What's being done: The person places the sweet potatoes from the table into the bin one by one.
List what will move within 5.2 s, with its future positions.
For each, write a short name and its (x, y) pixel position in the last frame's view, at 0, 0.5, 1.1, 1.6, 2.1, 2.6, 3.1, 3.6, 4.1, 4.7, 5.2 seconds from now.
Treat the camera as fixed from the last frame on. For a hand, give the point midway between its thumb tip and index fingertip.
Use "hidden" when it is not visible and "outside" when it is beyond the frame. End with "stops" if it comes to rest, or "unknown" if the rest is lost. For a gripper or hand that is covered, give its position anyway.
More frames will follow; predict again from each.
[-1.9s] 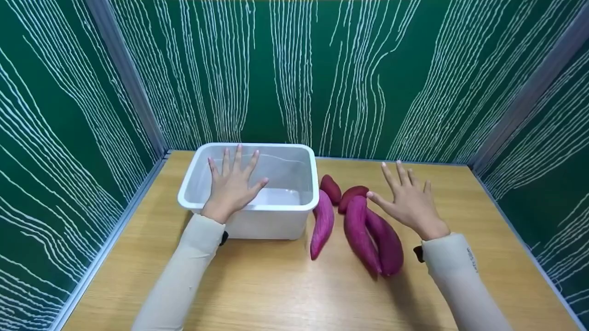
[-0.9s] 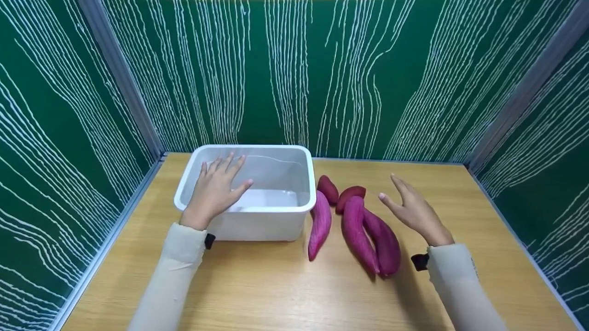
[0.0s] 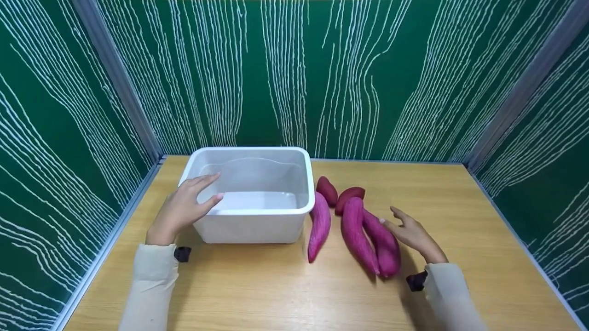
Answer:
long purple sweet potato with a pointed tip: (384, 241) (384, 241) (384, 241) (385, 240) (386, 239) (386, 239) (386, 240) (388, 237) (392, 238) (393, 232) (391, 217)
left hand: (233, 183) (225, 196) (217, 209) stops
right hand: (397, 211) (396, 222) (395, 230) (398, 232) (400, 231) (399, 232) (399, 232) (403, 231) (407, 230) (408, 224) (405, 209)

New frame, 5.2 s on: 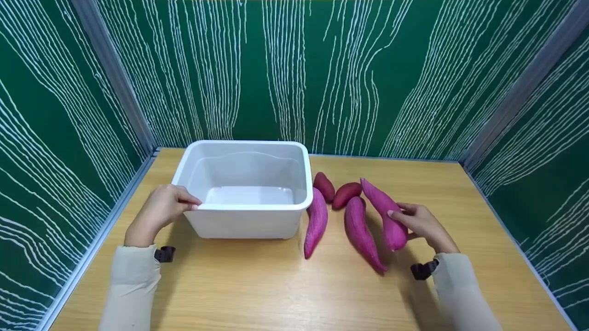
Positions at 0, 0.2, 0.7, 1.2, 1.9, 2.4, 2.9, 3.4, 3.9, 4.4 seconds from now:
long purple sweet potato with a pointed tip: (389, 214) (388, 209) (378, 195) (367, 183) (349, 174) (335, 167) (323, 162) (310, 161) (299, 161) (294, 162)
right hand: (403, 207) (401, 201) (393, 188) (382, 177) (361, 167) (349, 161) (338, 157) (325, 155) (316, 156) (310, 156)

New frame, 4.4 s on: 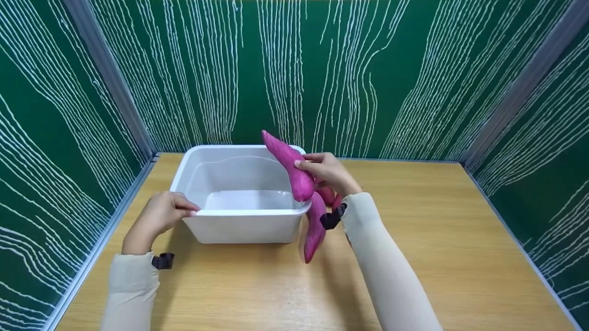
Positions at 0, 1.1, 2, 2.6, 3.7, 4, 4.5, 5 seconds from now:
long purple sweet potato with a pointed tip: (293, 165) (289, 166) (286, 167) (284, 167) (247, 204) stops
right hand: (309, 160) (305, 161) (303, 160) (302, 161) (315, 164) (325, 167) (344, 174) (360, 186)

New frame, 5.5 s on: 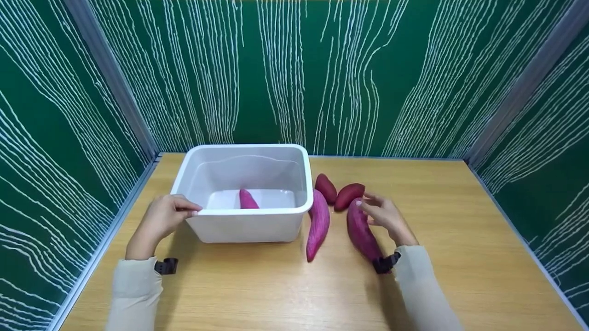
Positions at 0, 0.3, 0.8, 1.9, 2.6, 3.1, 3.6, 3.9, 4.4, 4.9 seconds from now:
right hand: (373, 195) (376, 204) (376, 213) (374, 220) (375, 220) (374, 222) (374, 221) (374, 222) (375, 223) (374, 216)

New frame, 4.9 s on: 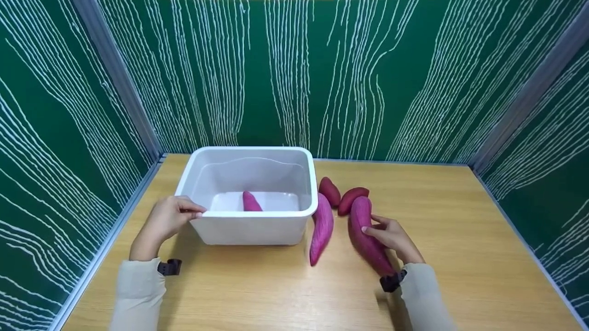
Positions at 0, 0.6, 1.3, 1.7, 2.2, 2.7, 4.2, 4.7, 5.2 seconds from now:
thick curved purple sweet potato: (365, 237) (364, 226) (357, 206) (352, 197) (345, 183) (334, 174) (291, 165) (283, 167) (278, 167)
right hand: (378, 220) (374, 209) (368, 192) (363, 182) (356, 170) (344, 162) (296, 152) (288, 153) (284, 156)

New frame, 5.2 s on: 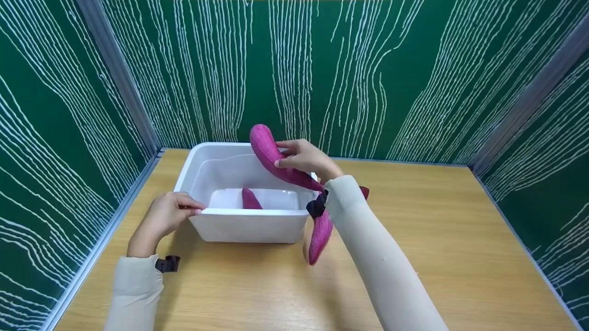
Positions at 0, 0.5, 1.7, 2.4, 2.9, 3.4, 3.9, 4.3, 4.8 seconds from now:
thick curved purple sweet potato: (279, 165) (276, 164) (267, 201) stops
right hand: (286, 153) (283, 153) (288, 156) (301, 151) (317, 152) (333, 159) (342, 176) (344, 190) (344, 203)

